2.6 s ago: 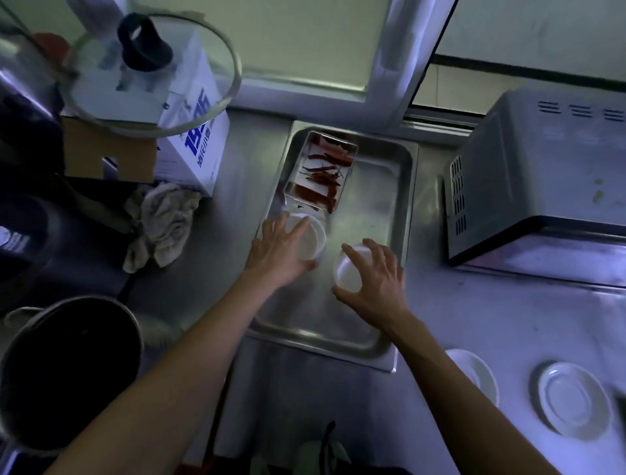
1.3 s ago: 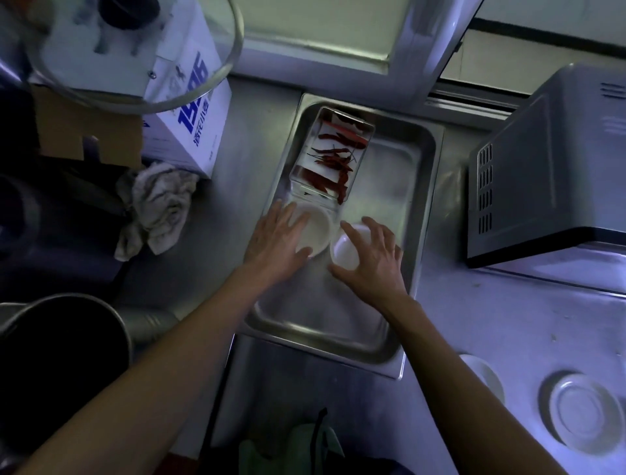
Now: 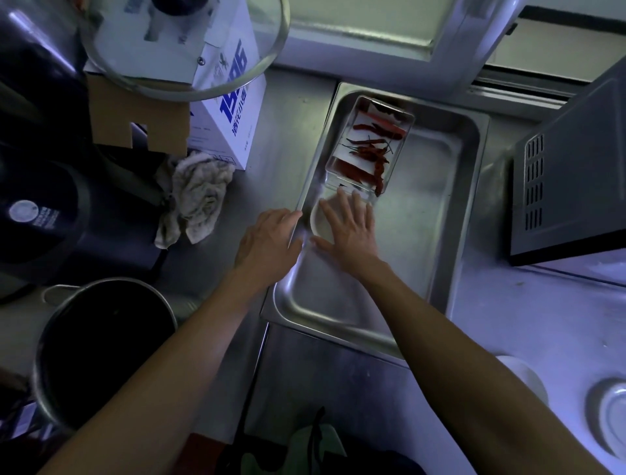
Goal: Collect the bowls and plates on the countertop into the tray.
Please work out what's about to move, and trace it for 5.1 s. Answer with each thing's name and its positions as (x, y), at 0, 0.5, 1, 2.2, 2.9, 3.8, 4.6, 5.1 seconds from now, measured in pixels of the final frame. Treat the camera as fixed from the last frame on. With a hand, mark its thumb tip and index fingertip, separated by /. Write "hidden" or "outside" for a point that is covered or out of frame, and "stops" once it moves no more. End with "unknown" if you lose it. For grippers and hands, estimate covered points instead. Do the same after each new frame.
small white plate: (519, 385) (519, 385) (519, 385) (519, 385) (543, 396) (576, 378) (437, 317) (386, 298)
small white plate: (616, 419) (616, 419) (616, 419) (616, 419) (616, 419) outside (523, 316) (471, 292)
left hand: (297, 238)/(296, 214) (335, 258)/(339, 231) (448, 350)/(467, 321) (521, 453)/(555, 398) (554, 447)/(587, 390) (593, 426)/(602, 353) (464, 349)/(451, 274) (410, 327)/(403, 266)
right hand: (311, 237)/(325, 198) (357, 268)/(368, 239) (474, 367)/(499, 342) (561, 469)/(581, 444) (594, 444)/outside (607, 413)/outside (483, 351)/(517, 280) (434, 320)/(461, 257)

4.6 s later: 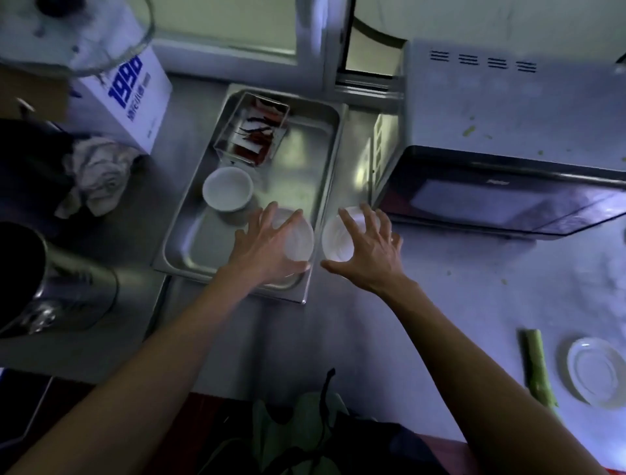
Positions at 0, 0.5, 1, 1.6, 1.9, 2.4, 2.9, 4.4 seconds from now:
small white plate: (284, 241) (258, 241) (269, 238) (254, 250) hidden hidden hidden hidden
small white plate: (351, 236) (318, 225) (322, 220) (266, 223) (261, 236) (260, 241) (262, 241) hidden
left hand: (311, 268)/(298, 210) (284, 267)/(277, 218) (293, 265)/(286, 218) (232, 244)/(227, 225) (223, 253)/(220, 231) (223, 259)/(220, 236) (299, 249)/(301, 227) outside
right hand: (322, 266)/(344, 208) (293, 252)/(311, 201) (296, 247)/(319, 197) (245, 251)/(260, 201) (241, 262)/(254, 216) (242, 262)/(254, 219) (324, 255)/(335, 226) outside

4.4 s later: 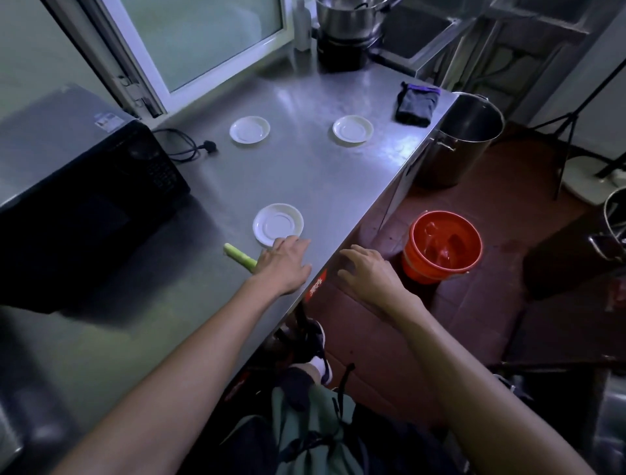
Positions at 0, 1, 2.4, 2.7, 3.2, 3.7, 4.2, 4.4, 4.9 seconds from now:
small white plate: (278, 224) (281, 224) (319, 144) (318, 145) (296, 151) (268, 184) (207, 291) (176, 359) outside
small white plate: (353, 128) (353, 128) (353, 128) (351, 132) (329, 128) (300, 146) (243, 232) (210, 280) (129, 362)
left hand: (309, 261)/(306, 237) (301, 234)/(282, 201) (341, 151)/(322, 127) (340, 152)/(321, 129) (321, 157)/(296, 133) (298, 187)/(264, 164) (244, 283)/(192, 266) (218, 341)/(157, 333) (168, 438)/(86, 453)
right hand: (341, 270)/(341, 252) (304, 222)/(299, 210) (346, 142)/(339, 118) (345, 147)/(335, 123) (325, 144)/(312, 121) (300, 169)/(279, 139) (248, 264)/(215, 230) (219, 316)/(177, 282) (147, 401)/(89, 373)

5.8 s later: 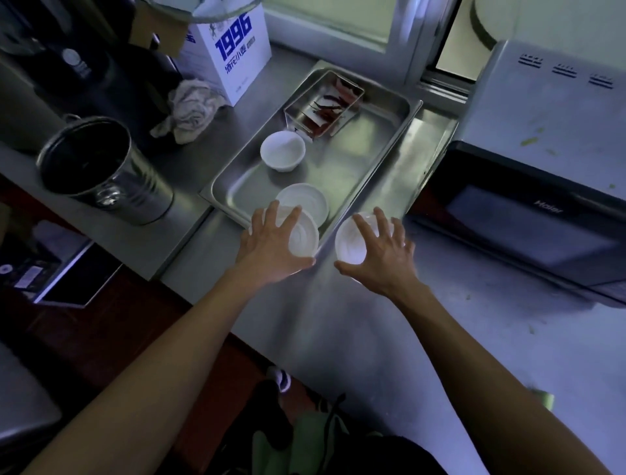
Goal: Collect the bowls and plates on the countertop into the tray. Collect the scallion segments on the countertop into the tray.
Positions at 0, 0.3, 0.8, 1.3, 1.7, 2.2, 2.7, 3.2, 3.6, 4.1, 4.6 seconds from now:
small white plate: (288, 236) (289, 203) (301, 206) (305, 207) (299, 205) hidden hidden hidden hidden hidden hidden
small white plate: (366, 244) (360, 225) (352, 227) (351, 224) (337, 203) (299, 203) (301, 208) stops
left hand: (313, 262)/(297, 205) (308, 230)/(298, 181) (314, 231)/(319, 188) (317, 233)/(322, 189) (298, 204)/(299, 179) (254, 188)/(265, 171) (253, 192)/(265, 175) (270, 197)/(279, 185) (338, 281)/(347, 269) outside outside
right hand: (338, 268)/(357, 216) (329, 242)/(358, 199) (317, 232)/(356, 203) (316, 226)/(357, 200) (303, 215)/(339, 178) (272, 216)/(293, 180) (270, 216)/(297, 183) (293, 212)/(311, 189) (362, 310)/(389, 289) outside outside

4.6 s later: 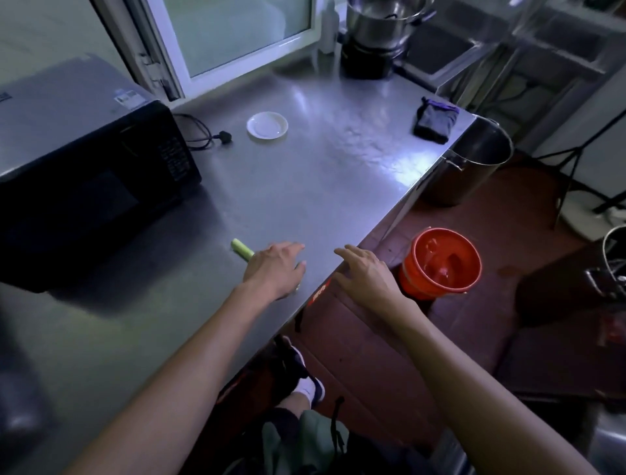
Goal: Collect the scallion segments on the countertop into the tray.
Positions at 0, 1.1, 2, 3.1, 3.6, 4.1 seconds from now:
small white plate: (267, 125) (267, 125) (264, 123) (281, 173) (291, 224) (284, 221)
left hand: (304, 259)/(301, 243) (261, 159)/(252, 153) (255, 133)/(250, 138) (263, 199)/(249, 196) (273, 269)/(259, 270) (266, 256)/(247, 255)
right hand: (337, 273)/(337, 249) (281, 153)/(277, 139) (257, 139)/(251, 117) (280, 198)/(260, 166) (297, 251)/(269, 219) (295, 245)/(263, 219)

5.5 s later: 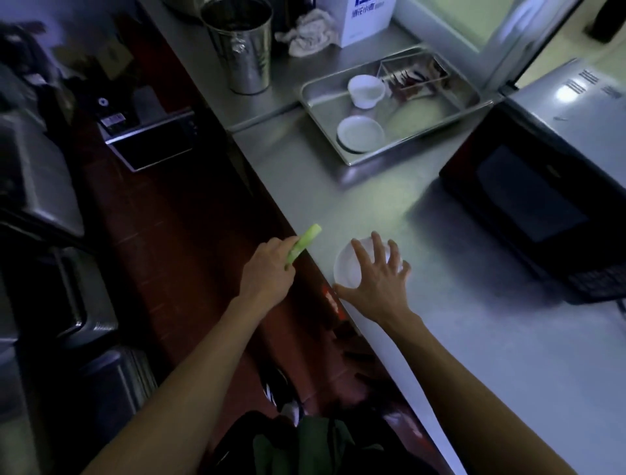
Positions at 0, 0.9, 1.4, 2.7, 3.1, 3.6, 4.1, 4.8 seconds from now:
small white plate: (364, 268) (362, 158) (367, 128) (360, 136) stops
green scallion segment: (296, 250) (317, 130) (337, 93) (351, 98) (367, 114) (370, 121) (365, 117) (367, 104)
left hand: (288, 265)/(296, 235) (306, 138)/(317, 120) (323, 99)/(337, 89) (340, 101)/(354, 94) (354, 116)/(366, 113) (362, 122)/(370, 123) (358, 117)/(362, 119) (354, 118)/(361, 119)
right hand: (332, 288)/(356, 242) (333, 168)/(362, 137) (340, 129)/(371, 107) (352, 120)/(377, 112) (372, 126)/(382, 116) (377, 136)/(382, 126) (371, 132)/(377, 123) (370, 134)/(379, 131)

